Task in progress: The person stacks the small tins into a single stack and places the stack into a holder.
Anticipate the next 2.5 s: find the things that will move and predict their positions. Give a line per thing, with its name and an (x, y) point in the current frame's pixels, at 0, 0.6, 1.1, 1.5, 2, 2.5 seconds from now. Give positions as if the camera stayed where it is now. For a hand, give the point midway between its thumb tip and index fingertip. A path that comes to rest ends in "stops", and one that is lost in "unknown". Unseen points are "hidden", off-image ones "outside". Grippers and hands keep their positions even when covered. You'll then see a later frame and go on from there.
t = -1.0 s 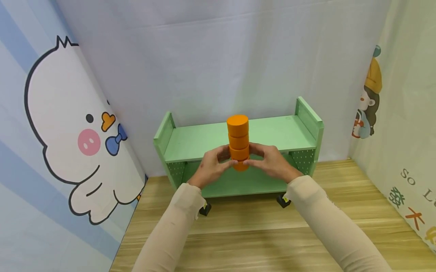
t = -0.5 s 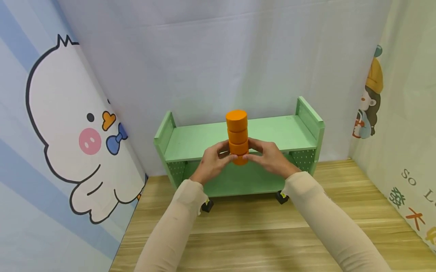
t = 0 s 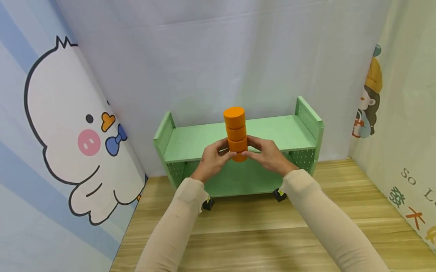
stack of orange tins: (236, 134) (237, 132) (237, 129) (237, 127) stops
left hand: (232, 145) (232, 141) (232, 139) (232, 137) (231, 135) (227, 135)
right hand: (237, 145) (237, 142) (237, 139) (237, 137) stops

